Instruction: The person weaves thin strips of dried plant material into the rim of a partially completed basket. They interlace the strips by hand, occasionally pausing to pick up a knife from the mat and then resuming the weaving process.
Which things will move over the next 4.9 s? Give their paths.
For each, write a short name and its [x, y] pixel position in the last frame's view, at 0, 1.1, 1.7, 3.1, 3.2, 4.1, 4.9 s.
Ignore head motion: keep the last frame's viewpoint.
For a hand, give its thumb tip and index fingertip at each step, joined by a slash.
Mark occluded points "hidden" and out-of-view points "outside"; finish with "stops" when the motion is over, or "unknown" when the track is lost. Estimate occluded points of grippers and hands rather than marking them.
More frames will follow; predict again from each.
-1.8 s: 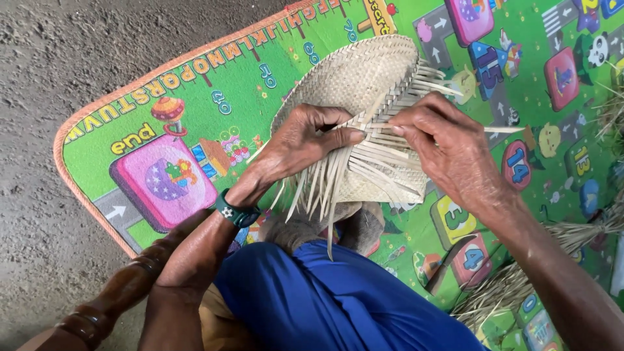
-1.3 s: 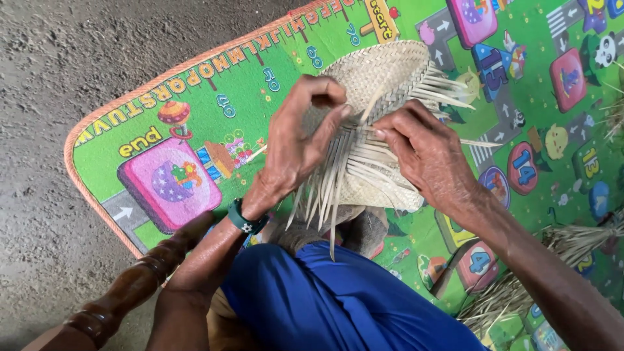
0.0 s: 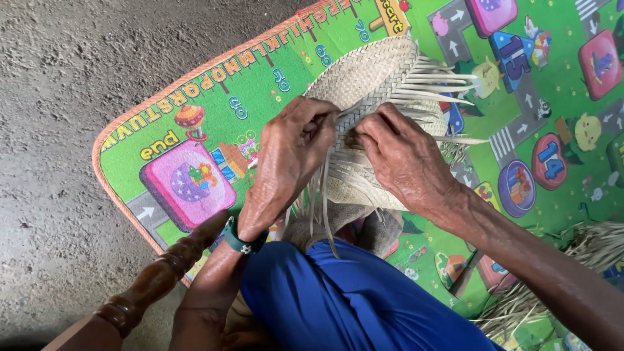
woven straw basket: [369, 117] [377, 124] [367, 125] [359, 126] stops
thin pointed weaving stick: [449, 139] [474, 139] [454, 143] [467, 119] [466, 118] [471, 109] [471, 108]
left hand: [330, 119]/[337, 111] [353, 98]/[350, 111] [346, 153]/[336, 152] [328, 117]/[328, 121] [329, 118]/[327, 122] [330, 114]/[327, 119] [326, 114]/[318, 108]
right hand: [363, 136]/[362, 136] [396, 125]/[393, 128] [374, 141]/[378, 141] [369, 121]/[390, 118] [368, 123]/[388, 118] [363, 116]/[395, 110] [362, 115]/[393, 112]

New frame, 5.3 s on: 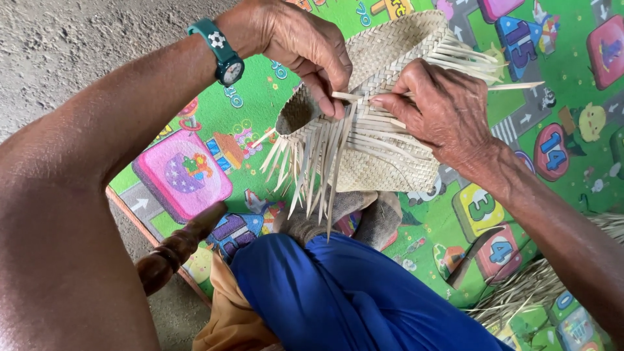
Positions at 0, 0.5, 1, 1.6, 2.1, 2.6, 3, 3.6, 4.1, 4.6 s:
woven straw basket: [366, 105] [363, 103] [364, 102] [368, 103] [368, 103] [368, 106] [370, 107] [372, 102] [370, 98] [377, 96]
thin pointed weaving stick: [493, 88] [495, 82] [495, 83] [500, 85] [504, 83] [494, 89] [493, 95] [493, 92] [494, 88] [471, 82]
left hand: [340, 99]/[341, 108] [341, 92]/[338, 103] [347, 88]/[340, 95] [352, 93]/[343, 103] [354, 94]/[343, 99] [352, 92]/[347, 90] [359, 100]/[364, 80] [333, 103]/[348, 83] [343, 83]/[340, 79] [368, 77]/[366, 74]
right hand: [372, 98]/[406, 93] [372, 102]/[404, 90] [373, 99]/[405, 90] [376, 97]/[413, 91] [381, 99]/[416, 88] [374, 102]/[415, 92] [375, 105]/[414, 100] [381, 95]/[417, 90] [380, 88]/[417, 83] [390, 80]/[446, 75]

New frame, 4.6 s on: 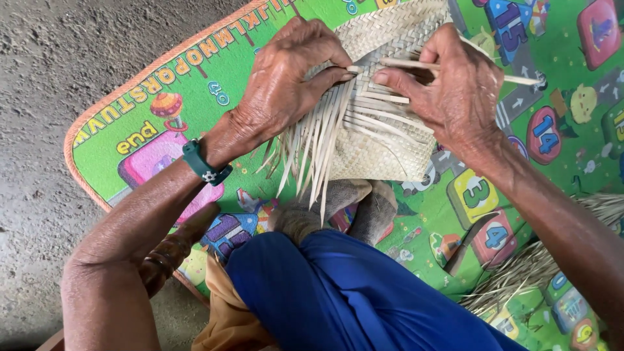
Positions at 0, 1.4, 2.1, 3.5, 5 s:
woven straw basket: [363, 90] [354, 116] [362, 103] [377, 99] [378, 93]
thin pointed weaving stick: [458, 71] [457, 102] [423, 95] [460, 115] [605, 106]
left hand: [352, 70]/[349, 68] [333, 129]/[329, 127] [391, 111]/[393, 92] [397, 109]/[400, 94] [387, 111]/[375, 101]
right hand: [376, 72]/[433, 64] [399, 99]/[417, 105] [399, 108]/[409, 106] [417, 103]/[425, 103] [446, 86]/[434, 65]

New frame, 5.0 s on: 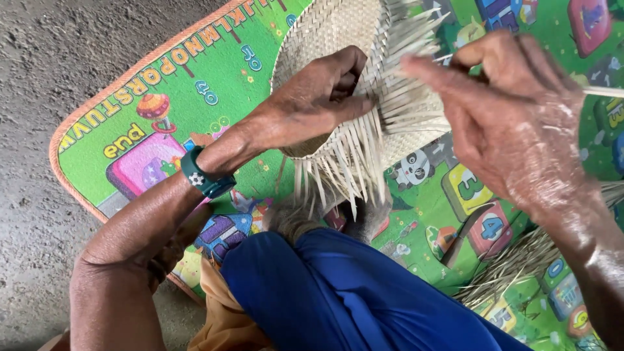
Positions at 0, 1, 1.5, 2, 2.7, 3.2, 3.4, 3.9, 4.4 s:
woven straw basket: [363, 86] [369, 89] [373, 91] [374, 94] [383, 91] [387, 92] [387, 94] [377, 96] [378, 96]
thin pointed weaving stick: [590, 91] [553, 86] [544, 54] [508, 75] [514, 86] [505, 93] [504, 95] [510, 109] [498, 108]
left hand: [373, 103]/[360, 93] [366, 110]/[372, 98] [377, 115]/[381, 107] [378, 121]/[380, 117] [392, 99]/[392, 66] [371, 97]/[381, 104] [389, 92]/[388, 94] [387, 16]/[395, 28] [333, 80]/[345, 73]
right hand: [431, 76]/[418, 55] [429, 76]/[404, 75] [430, 72]/[406, 85] [411, 102]/[404, 88] [418, 86]/[417, 80] [411, 96]/[409, 91] [408, 95]/[410, 92] [408, 88]/[408, 91] [401, 101]/[400, 99]

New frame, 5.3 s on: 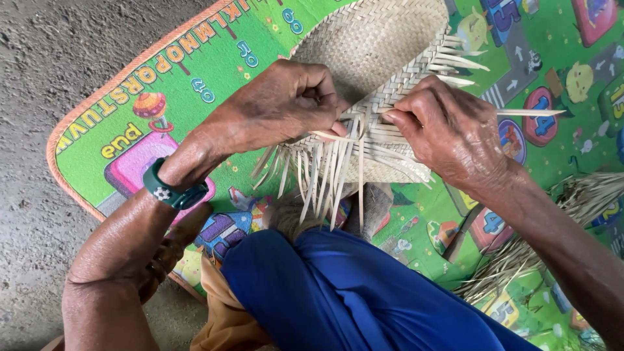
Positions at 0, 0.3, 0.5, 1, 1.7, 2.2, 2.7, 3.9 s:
thin pointed weaving stick: [501, 112] [501, 111] [500, 111] [501, 111] [486, 128] [458, 96] [464, 88] [463, 82]
left hand: [338, 133]/[327, 122] [336, 114]/[327, 120] [332, 125]/[328, 122] [331, 117]/[333, 125] [347, 111]/[329, 113] [361, 109]/[343, 116] [363, 118]/[350, 119] [361, 114]/[354, 114]
right hand: [384, 110]/[409, 112] [380, 113]/[409, 113] [381, 114]/[408, 113] [376, 118]/[406, 115] [378, 126]/[405, 103] [397, 94]/[399, 70] [394, 92]/[427, 99] [401, 85]/[417, 86]

